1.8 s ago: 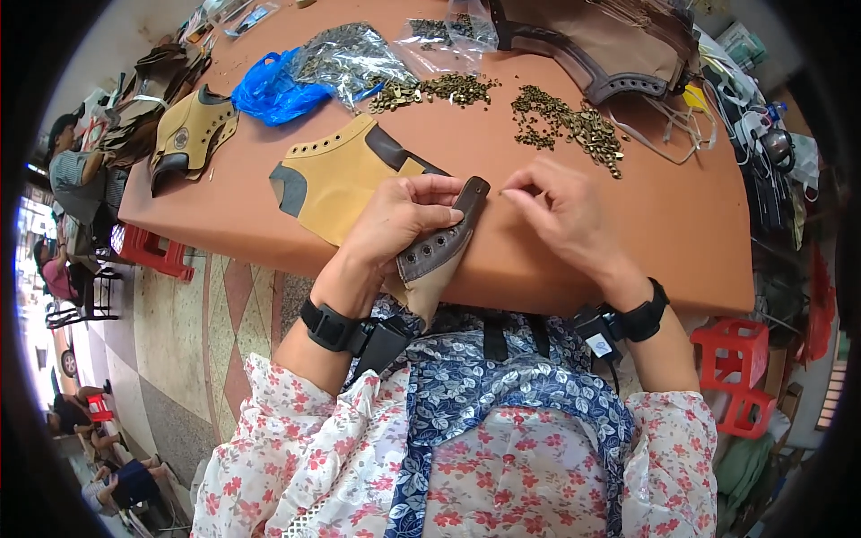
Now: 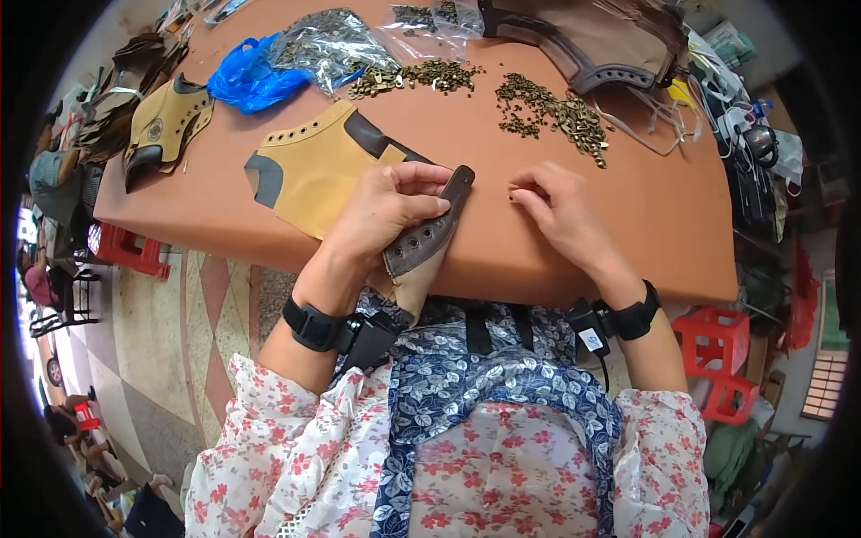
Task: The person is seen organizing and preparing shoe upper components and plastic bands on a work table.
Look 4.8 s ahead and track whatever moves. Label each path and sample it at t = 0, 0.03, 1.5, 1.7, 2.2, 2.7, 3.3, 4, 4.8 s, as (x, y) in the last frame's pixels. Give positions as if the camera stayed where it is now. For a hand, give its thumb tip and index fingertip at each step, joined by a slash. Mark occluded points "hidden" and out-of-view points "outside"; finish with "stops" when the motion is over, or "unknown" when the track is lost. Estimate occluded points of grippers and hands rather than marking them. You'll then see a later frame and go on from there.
tan leather shoe upper with dark brown trim: (347, 179) (348, 179) (347, 180) (345, 179) (347, 179) (347, 179) (345, 180) (345, 182) (363, 193)
small brass rivet: (511, 199) (512, 198) (513, 200) (513, 197) (515, 198) (493, 195) (462, 192) (458, 196) hidden
left hand: (446, 203)/(453, 180) (446, 203)/(452, 180) (445, 205)/(452, 181) (446, 203)/(452, 180) (446, 204)/(452, 180) (446, 204)/(452, 180) (447, 203)/(453, 180) (450, 202)/(452, 190) (465, 219)/(466, 203)

